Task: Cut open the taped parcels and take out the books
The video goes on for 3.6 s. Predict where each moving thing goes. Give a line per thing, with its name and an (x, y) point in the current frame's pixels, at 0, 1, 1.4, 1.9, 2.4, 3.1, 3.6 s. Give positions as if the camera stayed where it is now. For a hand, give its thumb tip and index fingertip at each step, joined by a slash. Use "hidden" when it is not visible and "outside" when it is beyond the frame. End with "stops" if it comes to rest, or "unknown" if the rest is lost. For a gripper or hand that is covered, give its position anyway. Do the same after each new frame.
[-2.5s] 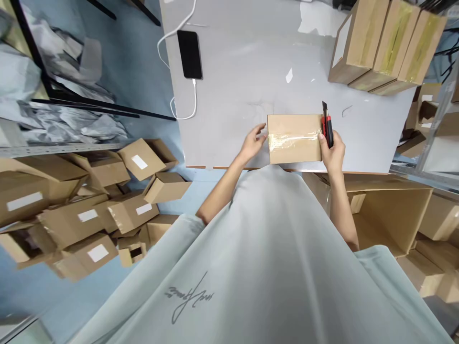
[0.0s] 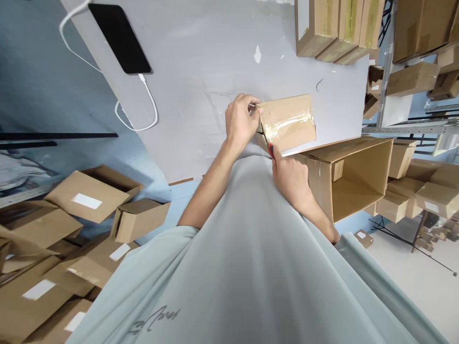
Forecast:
small taped cardboard parcel: (285, 124) (284, 119) (283, 119) (280, 119) (283, 121) (285, 120) (267, 125)
red and black utility knife: (270, 146) (315, 130) (310, 126) (313, 127) (317, 127) (318, 148) (290, 122)
left hand: (265, 108)/(261, 102) (305, 126)/(308, 115) (304, 125)/(307, 116) (304, 124)/(307, 119) (306, 126)/(311, 121) (307, 127)/(306, 118) (255, 135)/(242, 118)
right hand: (272, 161)/(273, 146) (317, 137)/(316, 122) (311, 139)/(313, 121) (313, 144)/(316, 123) (315, 139)/(322, 122) (324, 155)/(323, 143) (289, 123)/(287, 126)

